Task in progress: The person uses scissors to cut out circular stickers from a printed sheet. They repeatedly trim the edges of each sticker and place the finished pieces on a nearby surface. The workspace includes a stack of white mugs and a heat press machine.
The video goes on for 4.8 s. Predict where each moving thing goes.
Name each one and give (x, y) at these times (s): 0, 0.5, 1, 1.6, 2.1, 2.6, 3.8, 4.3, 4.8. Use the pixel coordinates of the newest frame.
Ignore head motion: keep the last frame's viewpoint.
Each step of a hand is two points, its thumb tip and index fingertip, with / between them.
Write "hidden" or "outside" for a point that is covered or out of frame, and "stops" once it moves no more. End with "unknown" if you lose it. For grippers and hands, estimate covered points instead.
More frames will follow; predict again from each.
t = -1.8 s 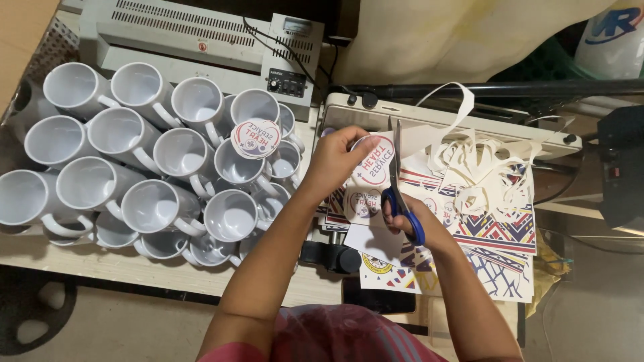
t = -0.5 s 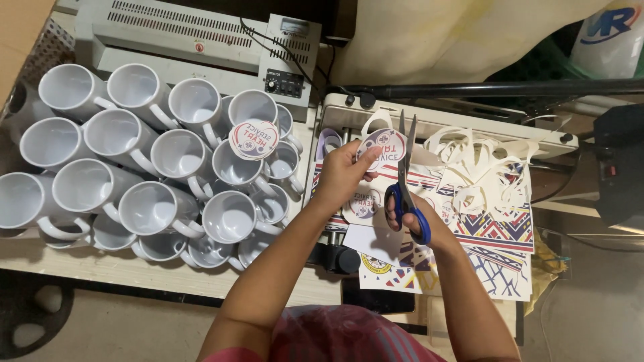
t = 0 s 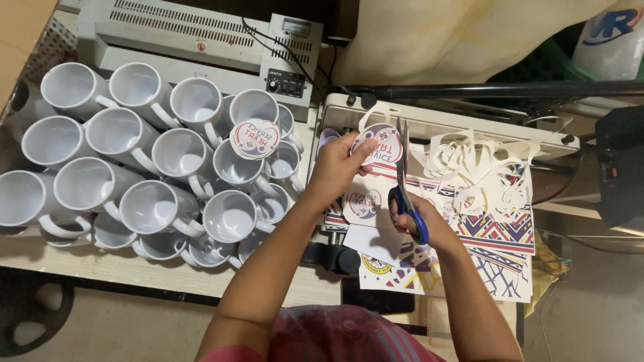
blue-handled scissors: (401, 179) (403, 178) (400, 179) (410, 165) (360, 111) (296, 89) (415, 141) (418, 149) (525, 166)
Service Heart sticker: (379, 147) (380, 149) (377, 150) (355, 166) (315, 141) (258, 141) (253, 132) stops
white paper trimmings: (374, 114) (376, 111) (379, 108) (385, 149) (385, 149) (385, 149) (385, 149) (401, 141) (507, 145)
left hand: (374, 143)/(376, 150) (377, 146)/(376, 153) (376, 144)/(377, 149) (355, 162)/(352, 142) (305, 153)/(294, 126) (236, 127)/(238, 121) (368, 191)/(362, 160) (387, 157)/(393, 146) (466, 160)/(494, 149)
right hand: (399, 221)/(395, 215) (405, 223)/(396, 216) (397, 222)/(392, 216) (406, 204)/(392, 196) (320, 146)/(327, 141) (269, 124)/(278, 117) (400, 159)/(413, 156) (397, 173)/(411, 152) (521, 176)/(532, 160)

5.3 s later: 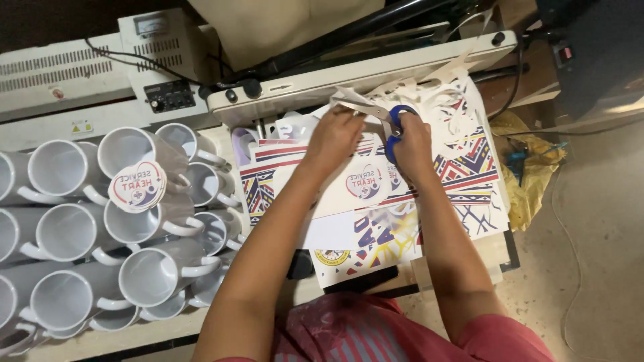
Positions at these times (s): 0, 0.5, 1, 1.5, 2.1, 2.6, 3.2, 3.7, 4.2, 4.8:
blue-handled scissors: (383, 117) (345, 144) (301, 171) (312, 168) (338, 161) (269, 203) (268, 199) (282, 191) (287, 185) (294, 189)
Service Heart sticker: (364, 182) (364, 182) (293, 198) (299, 193) (221, 154) (232, 150) (234, 145) (254, 148) (258, 150) (264, 163)
Service Heart sticker: hidden hidden (355, 184) (360, 181) (277, 87) (257, 46) (260, 48) (312, 82) (313, 95) (332, 146)
white paper trimmings: (362, 106) (322, 133) (322, 133) (322, 133) hidden hidden hidden hidden hidden hidden
left hand: (364, 131)/(366, 121) (274, 196)/(266, 191) (269, 198)/(267, 193) (294, 196)/(289, 181) (199, 170)/(203, 159) (202, 180)/(204, 162) (203, 177)/(204, 159) (219, 171)/(223, 152) (224, 169)/(227, 151) (226, 168)/(231, 154)
right hand: (393, 130)/(397, 121) (339, 171)/(351, 157) (295, 207)/(321, 188) (303, 208)/(325, 185) (333, 208)/(326, 184) (288, 263)/(268, 230) (272, 256)/(273, 233) (292, 244)/(284, 219) (286, 236)/(292, 218) (302, 238)/(302, 220)

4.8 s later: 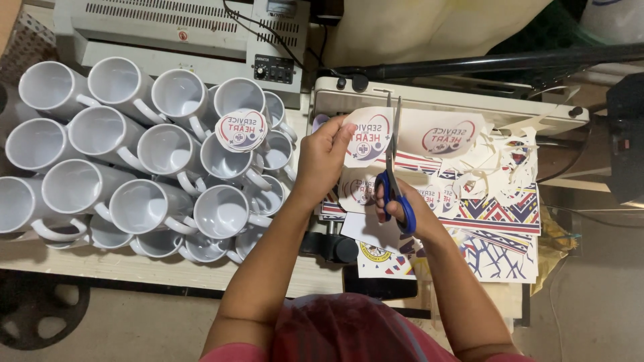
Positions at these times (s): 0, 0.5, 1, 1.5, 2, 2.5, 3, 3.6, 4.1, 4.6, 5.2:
blue-handled scissors: (390, 166) (394, 171) (395, 176) (399, 181) (404, 174) (407, 175) (401, 176) stops
Service Heart sticker: (367, 138) (366, 146) (361, 148) (361, 153) (369, 136) (373, 138) (378, 145) (381, 148) (377, 150) (375, 152) (371, 158)
left hand: (352, 126)/(355, 117) (357, 129)/(357, 122) (356, 129)/(354, 119) (366, 132)/(362, 120) (365, 146)/(363, 134) (367, 143)/(361, 149) (373, 149)/(372, 148) (375, 153)/(373, 153) (367, 147)/(365, 153) (365, 148)/(368, 154) (365, 150)/(362, 158)
right hand: (392, 208)/(380, 199) (400, 217)/(388, 202) (401, 222)/(397, 207) (414, 228)/(402, 211) (405, 218)/(401, 204) (421, 223)/(405, 202) (416, 221)/(394, 205) (419, 217)/(381, 203) (401, 220)/(390, 205) (406, 220)/(391, 203) (412, 222)/(395, 205)

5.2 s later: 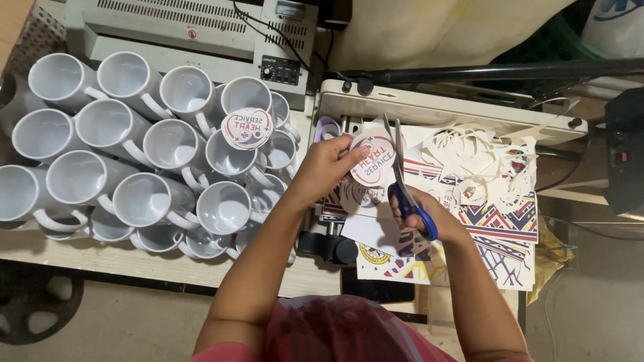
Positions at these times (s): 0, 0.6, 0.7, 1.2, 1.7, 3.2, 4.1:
Service Heart sticker: (372, 160) (367, 156) (365, 155) (365, 158) (370, 142) (372, 144) (371, 149)
left hand: (366, 151)/(364, 159) (364, 144)/(355, 151) (363, 140)/(358, 146) (370, 144)/(363, 151) (355, 128)/(360, 127) (367, 147)/(371, 144) (362, 144)/(362, 149)
right hand: (411, 223)/(394, 208) (404, 226)/(398, 210) (402, 226)/(397, 210) (409, 227)/(398, 207) (401, 217)/(400, 202) (389, 216)/(391, 207) (401, 225)/(390, 210)

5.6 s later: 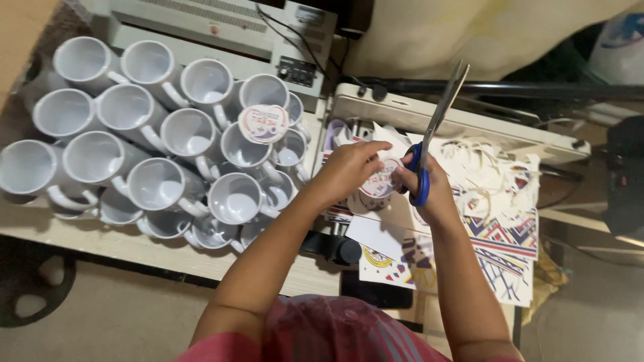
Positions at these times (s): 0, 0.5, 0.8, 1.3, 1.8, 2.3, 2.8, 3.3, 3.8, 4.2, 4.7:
blue-handled scissors: (428, 139) (322, 87) (292, 89) (339, 98) (369, 136) (403, 118) (439, 144) (389, 168) (389, 172) (402, 180) (409, 191)
Service Heart sticker: (380, 178) (290, 121) (272, 125) (285, 122) (264, 126) stops
Service Heart sticker: hidden hidden hidden hidden hidden hidden (396, 73) (417, 98) (418, 107) (431, 141) (431, 154)
blank white paper offcut: hidden hidden hidden hidden hidden hidden (350, 84) (367, 104) (370, 115) (387, 138) (397, 152)
left hand: (380, 163)/(386, 145) (277, 105)/(278, 100) (256, 103)/(258, 99) (292, 112)/(290, 104) (379, 189)/(370, 171) (397, 162)/(389, 139) (355, 93)/(357, 91) (371, 111)/(367, 112) (370, 115)/(365, 130) (386, 137)/(371, 152) (398, 156)/(378, 167)
right hand: (401, 172)/(404, 162) (298, 120)/(313, 116) (281, 116)/(297, 106) (324, 123)/(343, 116) (384, 155)/(389, 144) (399, 150)/(405, 139) (417, 176)/(409, 164) (388, 211)/(376, 190) (380, 210)/(381, 202) (392, 210)/(391, 208) (397, 215)/(399, 222)

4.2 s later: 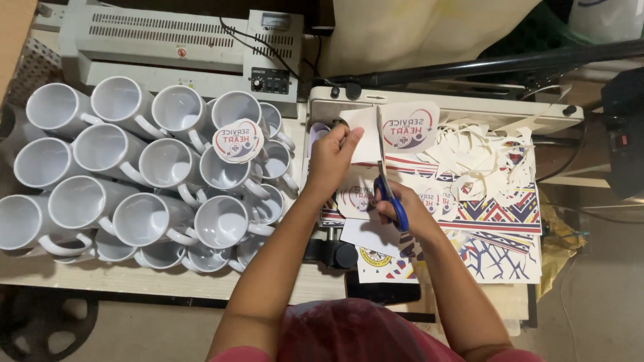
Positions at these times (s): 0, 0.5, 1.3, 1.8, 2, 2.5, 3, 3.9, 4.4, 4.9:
blue-handled scissors: (383, 173) (393, 183) (466, 134) (433, 117) (476, 109) (362, 178) (362, 173) (376, 167) (385, 169) (391, 168)
Service Heart sticker: (408, 129) (412, 141) (412, 141) (414, 152) (392, 125) (338, 113) (344, 118) (358, 124) (360, 129) (363, 138)
blank white paper offcut: (360, 134) (375, 145) (377, 137) hidden hidden hidden hidden hidden hidden hidden
left hand: (359, 132)/(346, 150) (376, 149)/(359, 162) (375, 142)/(373, 119) (419, 147)/(421, 123) (387, 131)/(385, 126) (331, 138)/(332, 130) (339, 144)/(337, 135) (347, 145)/(348, 139) (345, 143)/(350, 143) (346, 144)/(353, 143)
right hand: (377, 206)/(378, 202) (384, 210)/(388, 216) (438, 147)/(451, 147) (434, 144)/(444, 130) (437, 137)/(451, 121) (373, 233)/(344, 204) (366, 225)/(340, 204) (377, 215)/(360, 194) (377, 209)/(374, 198) (392, 217)/(382, 197)

